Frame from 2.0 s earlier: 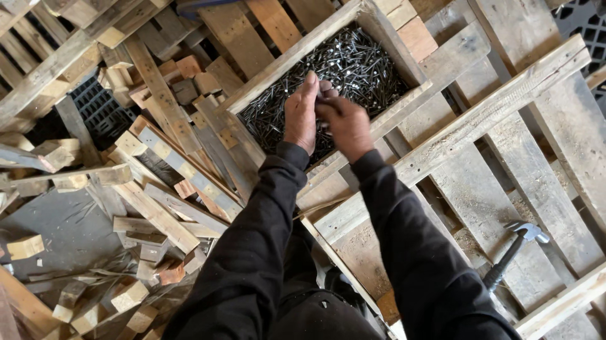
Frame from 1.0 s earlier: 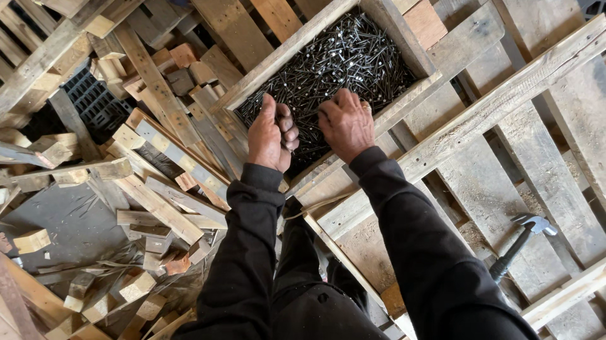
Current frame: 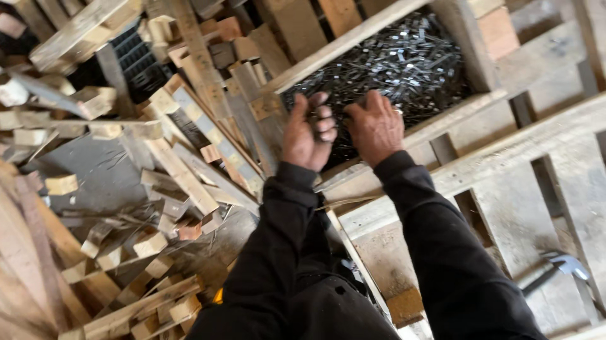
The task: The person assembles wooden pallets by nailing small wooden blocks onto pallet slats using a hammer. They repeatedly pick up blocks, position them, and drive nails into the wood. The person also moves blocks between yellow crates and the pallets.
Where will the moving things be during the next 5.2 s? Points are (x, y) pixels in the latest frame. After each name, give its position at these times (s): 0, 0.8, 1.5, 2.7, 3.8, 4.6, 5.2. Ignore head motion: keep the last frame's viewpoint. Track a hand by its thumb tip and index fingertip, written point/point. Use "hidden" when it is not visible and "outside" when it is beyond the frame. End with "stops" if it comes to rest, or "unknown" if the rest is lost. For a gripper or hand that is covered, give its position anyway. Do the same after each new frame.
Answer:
claw hammer: (544, 278) (544, 278) (544, 278) (544, 278) outside outside outside
handful of nails: (313, 115) (404, 187) (313, 153) (399, 213) outside outside outside
left hand: (297, 90)/(324, 92) (412, 160)/(417, 170) (304, 134)/(313, 132) (405, 191)/(407, 196) outside outside outside
right hand: (345, 119)/(348, 106) (454, 189)/(447, 176) (366, 134)/(366, 122) (420, 200)/(422, 198) outside outside outside

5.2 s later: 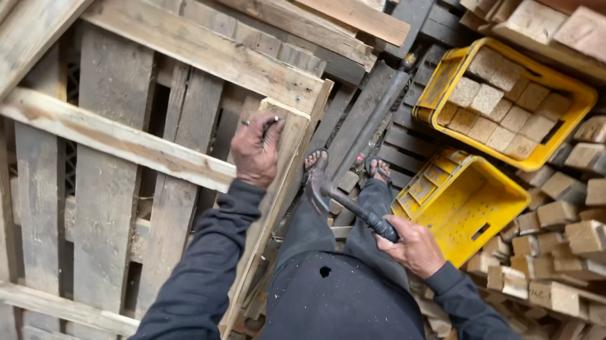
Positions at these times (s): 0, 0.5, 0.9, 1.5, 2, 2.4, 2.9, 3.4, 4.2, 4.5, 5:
claw hammer: (348, 203) (324, 206) (324, 191) (324, 193) (350, 202) (357, 133) (360, 142) (350, 173) (376, 161) (497, 166) outside
handful of nails: (265, 130) (296, 115) (297, 119) (297, 123) (266, 123) (275, 130) (268, 139) (276, 132) (297, 114) (270, 102) (264, 95)
left hand: (282, 120)/(276, 116) (299, 117)/(296, 109) (303, 122)/(296, 114) (302, 126)/(296, 117) (284, 113)/(279, 107) (285, 117)/(278, 117) (280, 125)/(273, 125) (293, 118)/(287, 111) (300, 106)/(300, 90) (272, 92)/(275, 89) (263, 86)/(261, 73)
right hand: (378, 237)/(382, 218) (359, 221)/(360, 201) (361, 211)/(362, 189) (359, 216)/(359, 191) (377, 236)/(380, 216) (363, 182)/(360, 191) (370, 192)/(367, 203) (349, 213)/(353, 215) (364, 206)/(366, 203) (440, 220)/(411, 197) (578, 187)/(519, 183)

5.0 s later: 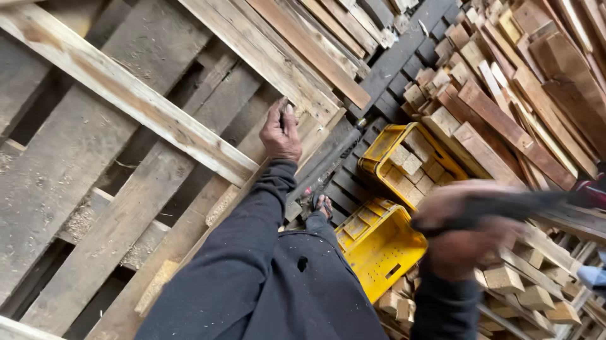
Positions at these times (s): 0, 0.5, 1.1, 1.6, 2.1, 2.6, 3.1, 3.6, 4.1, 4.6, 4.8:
claw hammer: (535, 201) (541, 215) (377, 165) (349, 157) (347, 151) (346, 146) (341, 151) (336, 158) (335, 141) (309, 152) (315, 158)
handful of nails: (283, 115) (280, 114) (271, 115) (264, 144) (284, 134) (245, 120) (248, 122) (246, 115) (211, 175) (212, 263) hidden
left hand: (287, 108)/(286, 98) (286, 106)/(287, 108) (268, 98)/(268, 105) (276, 133)/(277, 139) (297, 124)/(291, 120) (238, 109)/(238, 106) (242, 108)/(233, 101) (244, 106)/(244, 102) (190, 170)/(201, 162) (199, 255)/(200, 247) (233, 219)/(192, 207)
right hand: (491, 200)/(462, 199) (485, 236)/(452, 216) (358, 201)/(356, 200) (353, 191)/(353, 192) (354, 189)/(357, 187) (362, 176)/(366, 175) (359, 166)/(358, 166) (350, 172)/(352, 173) (346, 169)/(351, 175) (323, 181)/(330, 184) (330, 188)/(337, 192)

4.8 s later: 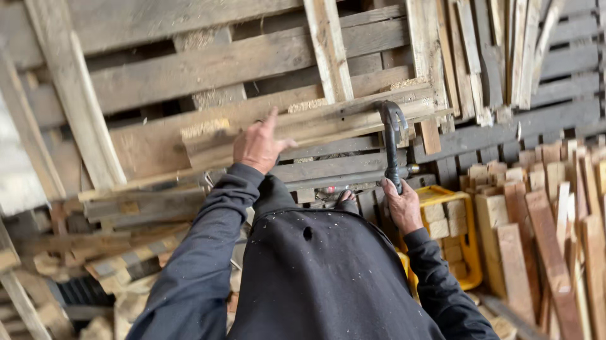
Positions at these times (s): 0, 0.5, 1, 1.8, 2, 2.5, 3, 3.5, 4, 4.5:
claw hammer: (392, 149) (333, 217) (292, 195) (311, 221) (338, 201) (346, 163) (344, 169) (339, 175) (360, 175) (489, 232)
handful of nails: hidden hidden hidden (253, 129) (273, 154) (294, 163) (292, 163) (310, 119) (319, 126) (299, 109)
left hand: (295, 144)/(274, 110) (311, 157)/(295, 113) (292, 119)/(268, 123) (263, 113)/(267, 116) (277, 132)/(286, 135) (296, 138)/(306, 145) (300, 140)/(303, 151) (326, 118)/(325, 113) (326, 127)/(331, 118) (309, 97)/(311, 104)
right hand: (386, 182)/(387, 192) (332, 251)/(345, 247) (308, 225)/(320, 218) (314, 259)/(327, 251) (332, 237)/(340, 235) (339, 197)/(336, 204) (334, 203)/(329, 208) (326, 205)/(326, 209) (338, 207)/(335, 209) (360, 216)/(358, 207)

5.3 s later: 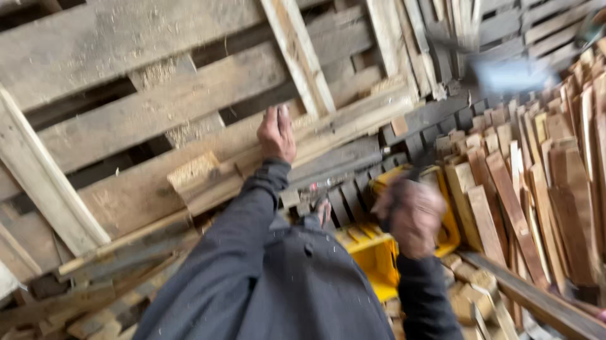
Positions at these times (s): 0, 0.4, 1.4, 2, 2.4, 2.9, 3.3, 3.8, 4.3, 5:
claw hammer: (436, 142) (343, 172) (336, 177) (329, 180) (330, 182) (335, 188) (360, 182) (366, 167) (410, 152) (435, 199)
handful of nails: (279, 120) (279, 120) (282, 166) (271, 167) (277, 163) (292, 148) (292, 147) (260, 128) (265, 125) (260, 120)
left hand: (284, 106)/(286, 106) (282, 103)/(284, 107) (270, 140)/(281, 143) (278, 147)/(282, 140) (283, 146)/(285, 148) (304, 147)/(303, 142) (300, 144)/(301, 136) (260, 116)/(262, 114) (264, 116)/(265, 117) (260, 110)/(262, 111)
right hand: (408, 183)/(393, 191) (343, 203)/(345, 211) (330, 206)/(332, 219) (324, 212)/(323, 222) (325, 214)/(326, 226) (331, 223)/(329, 226) (353, 223)/(350, 223) (368, 209)/(362, 214) (393, 209)/(385, 210) (376, 222)/(372, 213)

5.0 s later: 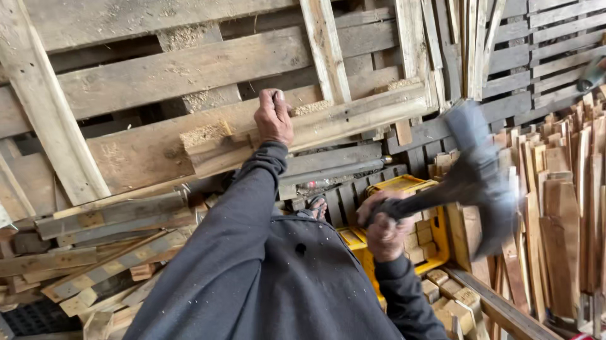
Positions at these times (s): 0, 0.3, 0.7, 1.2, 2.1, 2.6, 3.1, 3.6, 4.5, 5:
claw hammer: (440, 194) (350, 171) (303, 77) (290, 77) (290, 77) (290, 77) (290, 77) (290, 77) (295, 66) (282, 131)
handful of nails: (276, 101) (276, 100) (239, 112) hidden hidden hidden hidden hidden (192, 168) (190, 162)
small chipboard block: (205, 136) (205, 136) (205, 136) (205, 136) (205, 125) (207, 123) (210, 124) (210, 126) stops
left hand: (278, 90)/(280, 92) (279, 90)/(279, 91) (238, 96)/(245, 100) (201, 174)/(194, 135) (202, 155)/(189, 141) (213, 162)/(192, 134) (214, 165)/(205, 140) (212, 165)/(205, 140) (180, 156)/(181, 149) (185, 151)/(185, 153)
right hand: (378, 212)/(374, 206) (341, 202)/(344, 205) (312, 126)/(323, 127) (273, 163)/(273, 155) (224, 158)/(216, 117) (228, 156)/(222, 116) (233, 158)/(226, 124) (228, 160)/(222, 125) (302, 93)/(323, 85) (289, 166)/(294, 169)

